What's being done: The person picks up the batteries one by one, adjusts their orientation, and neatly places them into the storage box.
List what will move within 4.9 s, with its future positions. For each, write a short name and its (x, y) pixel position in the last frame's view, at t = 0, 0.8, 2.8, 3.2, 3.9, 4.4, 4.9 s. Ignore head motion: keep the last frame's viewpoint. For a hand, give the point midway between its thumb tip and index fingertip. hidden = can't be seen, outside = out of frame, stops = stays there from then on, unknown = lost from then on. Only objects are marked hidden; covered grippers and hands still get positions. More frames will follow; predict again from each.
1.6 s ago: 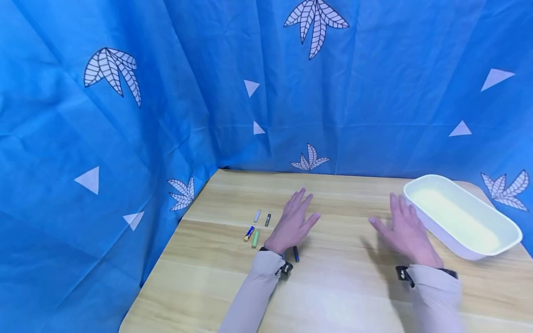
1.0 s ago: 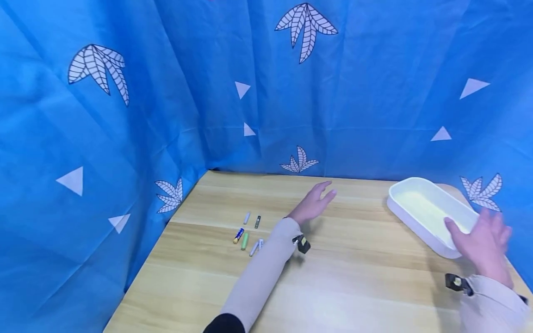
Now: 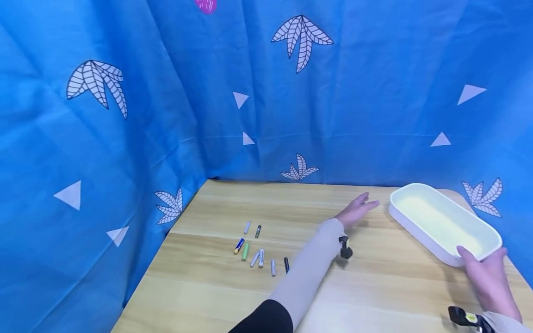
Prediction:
white plastic storage box: (444, 224) (444, 225) (407, 226) (397, 225) (377, 223) (358, 223) (342, 222)
left hand: (370, 196) (396, 202) (363, 209) (357, 211) (339, 221) (320, 227) (307, 234)

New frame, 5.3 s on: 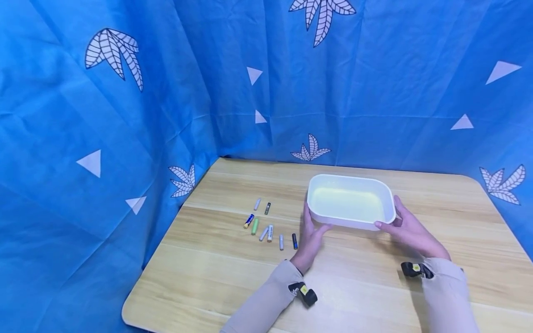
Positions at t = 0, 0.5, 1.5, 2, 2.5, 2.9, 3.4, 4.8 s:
left hand: (315, 211) (314, 210) (314, 209) (315, 209) (313, 210) (309, 207) (295, 189) (262, 199)

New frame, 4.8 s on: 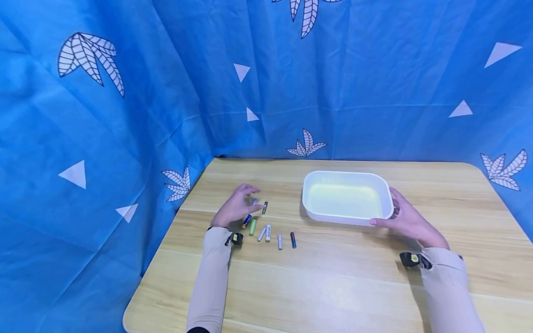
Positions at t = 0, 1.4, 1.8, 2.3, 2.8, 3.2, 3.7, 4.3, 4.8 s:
dark gray battery: (265, 207) (264, 208) (264, 209) (264, 208) (266, 203) (270, 198) (284, 187) (301, 180) (313, 182)
left hand: (257, 199) (262, 209) (262, 211) (261, 210) (263, 205) (268, 201) (281, 190) (298, 182) (311, 184)

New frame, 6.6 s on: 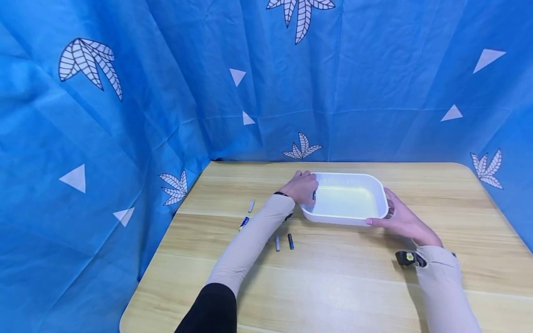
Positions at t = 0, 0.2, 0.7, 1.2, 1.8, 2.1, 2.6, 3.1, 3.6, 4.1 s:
left hand: (310, 200) (309, 200) (310, 200) (309, 201) (310, 199) (313, 198) (304, 173) (283, 172) (263, 176) (252, 187)

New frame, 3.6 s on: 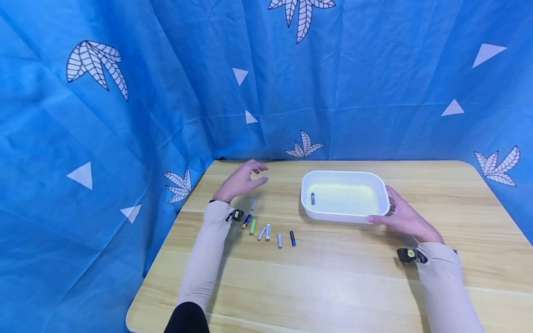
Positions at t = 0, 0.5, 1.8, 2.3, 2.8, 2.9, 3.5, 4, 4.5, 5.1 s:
pale lavender battery: (254, 203) (254, 203) (255, 204) (262, 195) (280, 183) (284, 181) (303, 180) (312, 185) (317, 190) (317, 194)
left hand: (265, 175) (254, 186) (252, 206) (259, 197) (278, 185) (282, 183) (300, 183) (310, 188) (315, 192) (315, 198)

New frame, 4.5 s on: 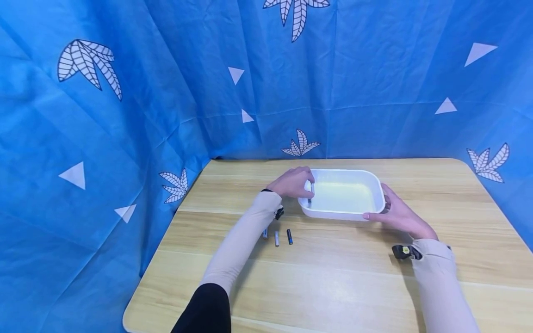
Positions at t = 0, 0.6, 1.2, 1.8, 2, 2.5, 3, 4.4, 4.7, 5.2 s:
pale lavender battery: (313, 188) (313, 193) (314, 196) hidden hidden hidden hidden hidden (313, 201) (313, 201)
left hand: (311, 190) (311, 196) (310, 199) (308, 200) (309, 200) (310, 200) (310, 200) (309, 203) (315, 190) (303, 173)

